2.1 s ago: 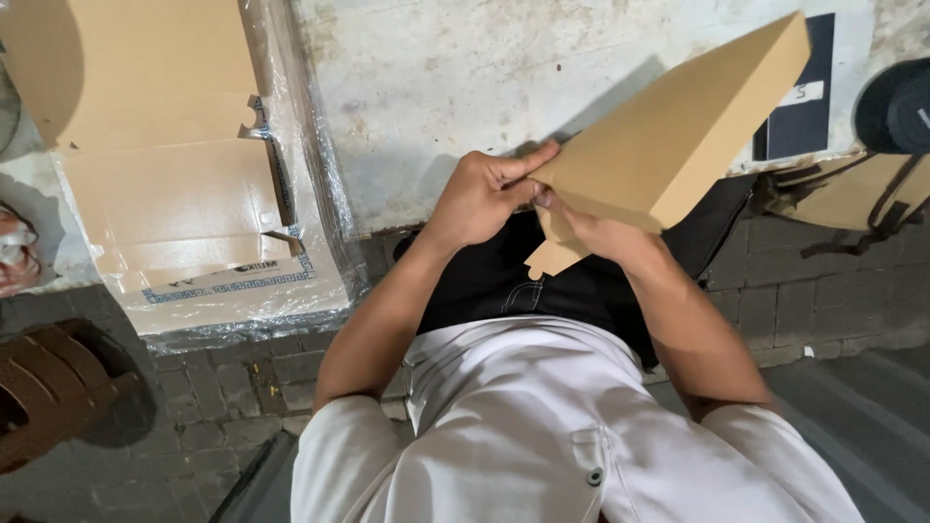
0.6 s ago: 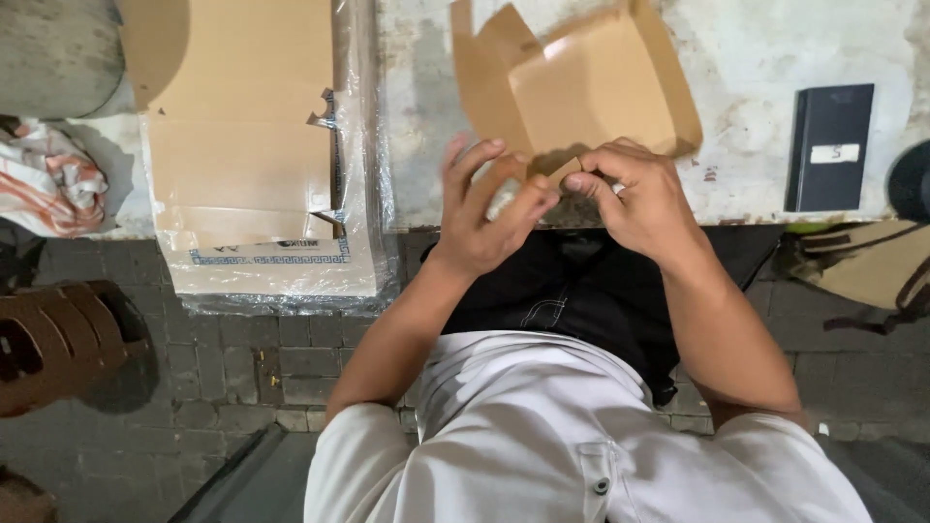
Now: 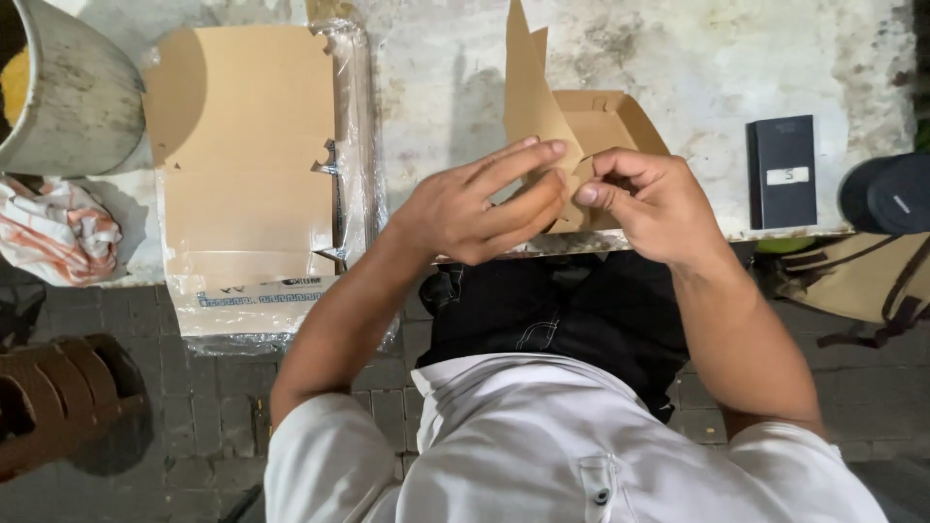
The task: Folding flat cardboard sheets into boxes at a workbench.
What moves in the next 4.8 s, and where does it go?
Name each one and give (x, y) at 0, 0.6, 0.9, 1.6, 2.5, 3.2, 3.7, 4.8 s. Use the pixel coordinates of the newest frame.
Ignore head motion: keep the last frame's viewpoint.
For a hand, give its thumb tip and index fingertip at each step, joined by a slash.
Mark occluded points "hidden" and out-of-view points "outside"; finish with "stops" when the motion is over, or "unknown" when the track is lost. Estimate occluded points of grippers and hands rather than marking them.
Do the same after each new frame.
brown cardboard folding box: (578, 138) (586, 161) (589, 160) (580, 154) (562, 151) (571, 173) (588, 149) (522, 159)
left hand: (556, 188)/(567, 193) (537, 207)/(544, 206) (534, 223)/(540, 217) (522, 227)/(525, 198) (522, 218)/(495, 173) (521, 240)/(522, 232) (553, 253)/(567, 211) (581, 206)/(571, 223)
right hand: (573, 193)/(584, 195) (559, 196)/(569, 188) (553, 206)/(557, 177) (521, 224)/(523, 226) (622, 229)/(648, 188) (599, 241)/(645, 209) (623, 250)/(664, 236) (596, 201)/(606, 204)

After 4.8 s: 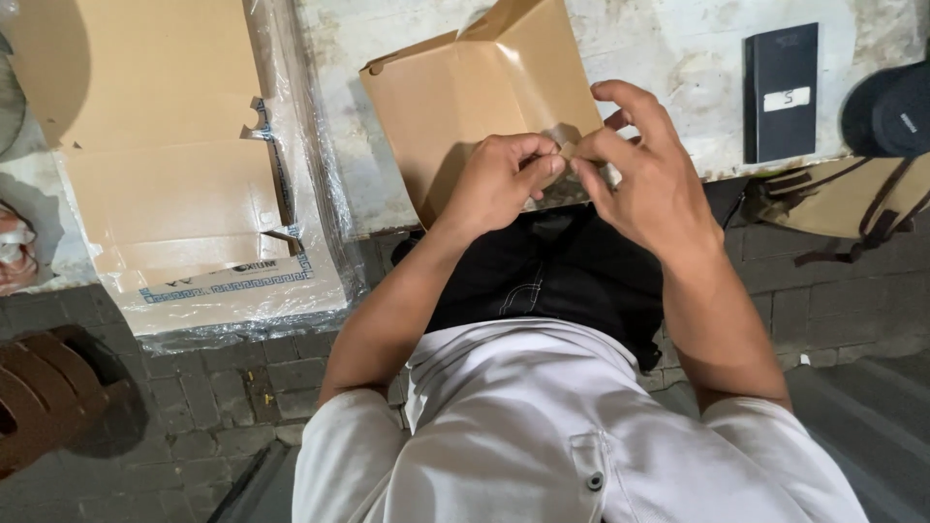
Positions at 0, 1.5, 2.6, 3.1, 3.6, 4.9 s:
brown cardboard folding box: (487, 109) (462, 119) (453, 114) (460, 113) (455, 104) (486, 99)
left hand: (560, 159)/(549, 180) (541, 174)/(544, 170) (536, 162)/(538, 167) (542, 176)/(545, 175) (414, 154)/(351, 134) (473, 198)/(447, 151)
right hand: (577, 155)/(587, 158) (547, 166)/(583, 140) (557, 153)/(556, 140) (553, 157)/(565, 147) (584, 152)/(598, 112) (518, 199)/(504, 146)

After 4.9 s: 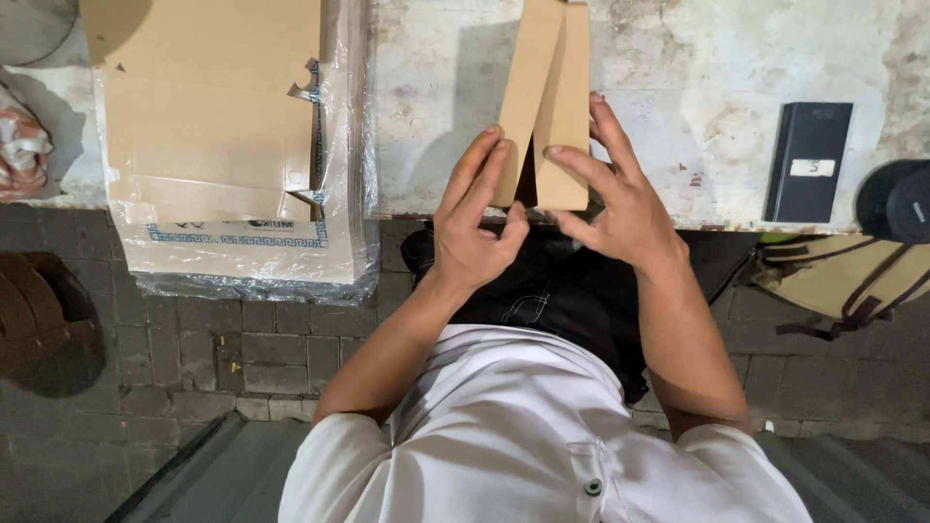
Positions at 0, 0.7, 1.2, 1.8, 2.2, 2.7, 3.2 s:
brown cardboard folding box: (546, 102) (534, 111) (542, 103) (549, 102) (547, 99) (567, 92) (568, 76)
left hand: (511, 195)/(501, 143) (459, 190)/(463, 125) (519, 202)/(511, 140) (521, 194)/(511, 144) (549, 201)/(553, 146) (531, 190)/(537, 123) (543, 167)/(555, 120)
right hand: (552, 205)/(553, 150) (584, 184)/(582, 145) (535, 192)/(547, 142) (558, 202)/(549, 133) (583, 217)/(594, 115) (547, 186)/(596, 116) (584, 175)/(602, 111)

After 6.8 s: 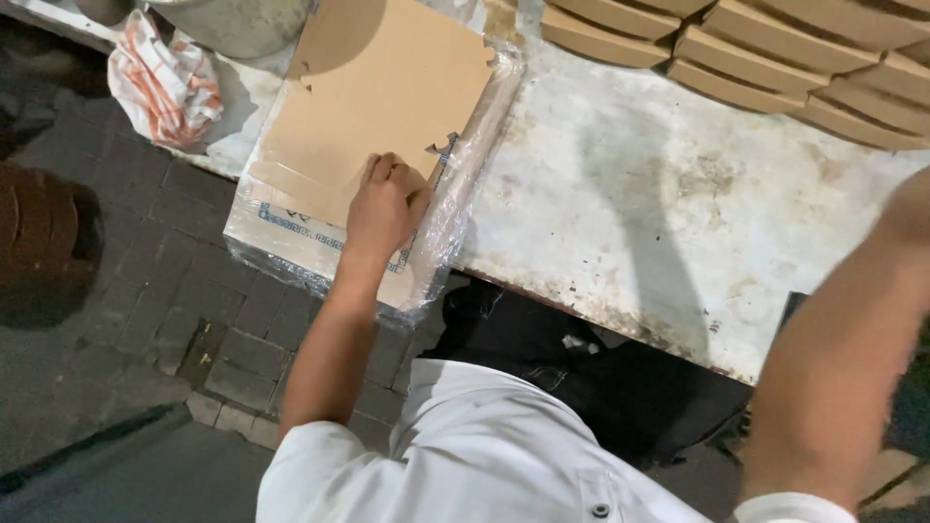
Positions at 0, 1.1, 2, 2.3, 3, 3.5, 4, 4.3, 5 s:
brown die-cut cardboard sheet: (375, 123) (395, 122) (681, 222) (676, 226) (709, 222) (696, 212) (705, 224) (708, 238) (701, 233)
left hand: (425, 192)/(404, 173) (382, 154)/(380, 158) (612, 264)/(606, 233) (569, 265)/(548, 218) (586, 284)/(588, 253) (588, 277)/(598, 252) (597, 286)/(614, 255) (631, 359)/(642, 346) (642, 364)/(644, 356)

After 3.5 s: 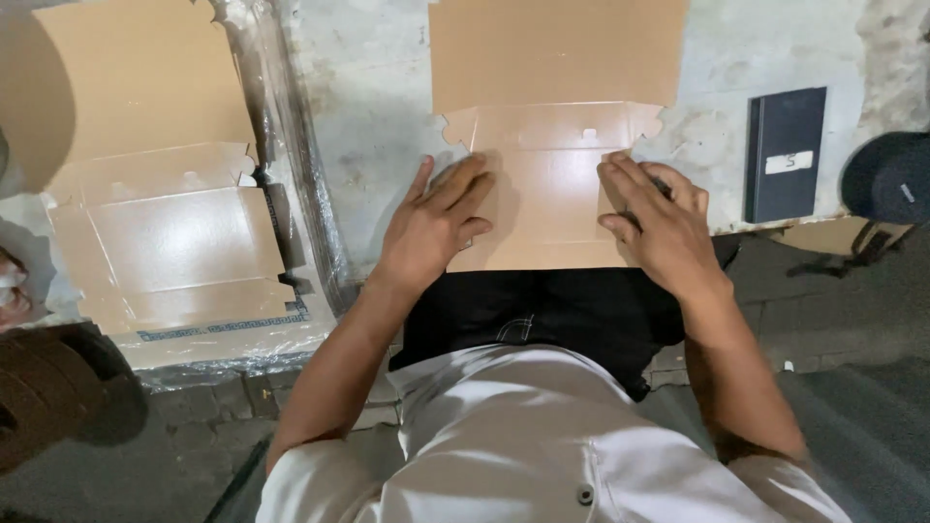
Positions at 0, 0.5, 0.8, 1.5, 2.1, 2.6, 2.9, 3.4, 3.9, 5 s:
brown die-cut cardboard sheet: (552, 116) (555, 132) (554, 143) (537, 137) (554, 129) (475, 137) (477, 145) (489, 153) (491, 163) (526, 135)
left hand: (495, 220)/(491, 185) (505, 233)/(505, 189) (576, 298)/(578, 285) (589, 299)/(587, 289) (560, 258)/(554, 264) (570, 254)/(574, 252) (566, 250)/(572, 250) (564, 244)/(571, 248) (500, 279)/(493, 255) (501, 261)/(486, 232)
right hand: (601, 217)/(607, 172) (614, 234)/(645, 168) (706, 305)/(796, 274) (620, 237)/(619, 260) (602, 245)/(601, 252) (591, 249)/(600, 247) (585, 250)/(595, 247) (573, 265)/(582, 261) (612, 230)/(622, 228) (546, 256)/(551, 274)

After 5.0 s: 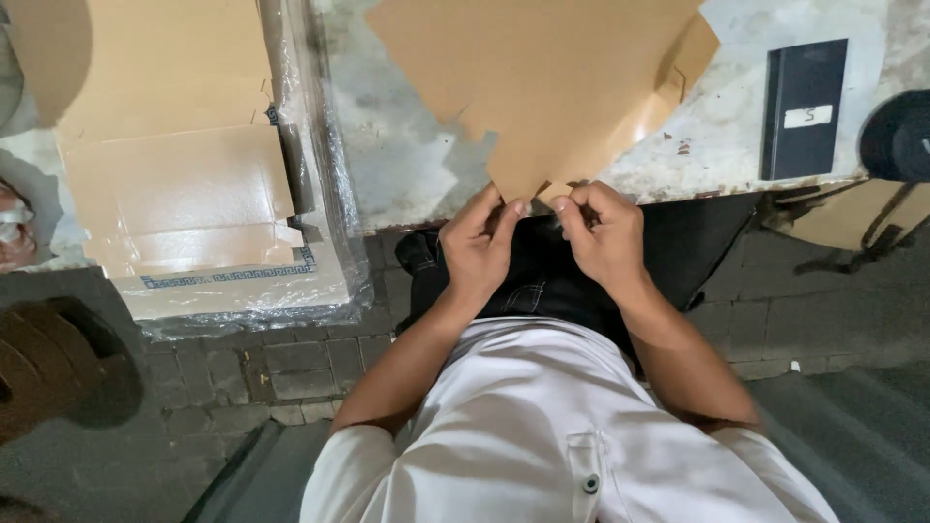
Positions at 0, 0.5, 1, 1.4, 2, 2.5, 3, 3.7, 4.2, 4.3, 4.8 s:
brown die-cut cardboard sheet: (545, 65) (596, 53) (584, 56) (555, 66) (551, 70) (578, 31) (563, 33) (557, 70) (528, 79) (528, 90) (526, 94)
left hand: (514, 202)/(500, 170) (532, 202)/(521, 176) (538, 199)/(527, 178) (535, 198)/(529, 182) (540, 202)/(533, 191) (552, 202)/(547, 204) (544, 189)/(523, 189) (460, 165)/(448, 140) (504, 188)/(524, 164) (480, 187)/(504, 165) (528, 210)/(499, 212)
right hand: (560, 195)/(565, 216) (555, 191)/(560, 215) (560, 194)/(554, 197) (555, 195)/(548, 191) (551, 199)/(550, 193) (551, 199)/(548, 197) (544, 230)/(553, 182) (630, 115)/(656, 82) (592, 207)/(599, 164) (582, 214)/(584, 163) (582, 179)/(569, 176)

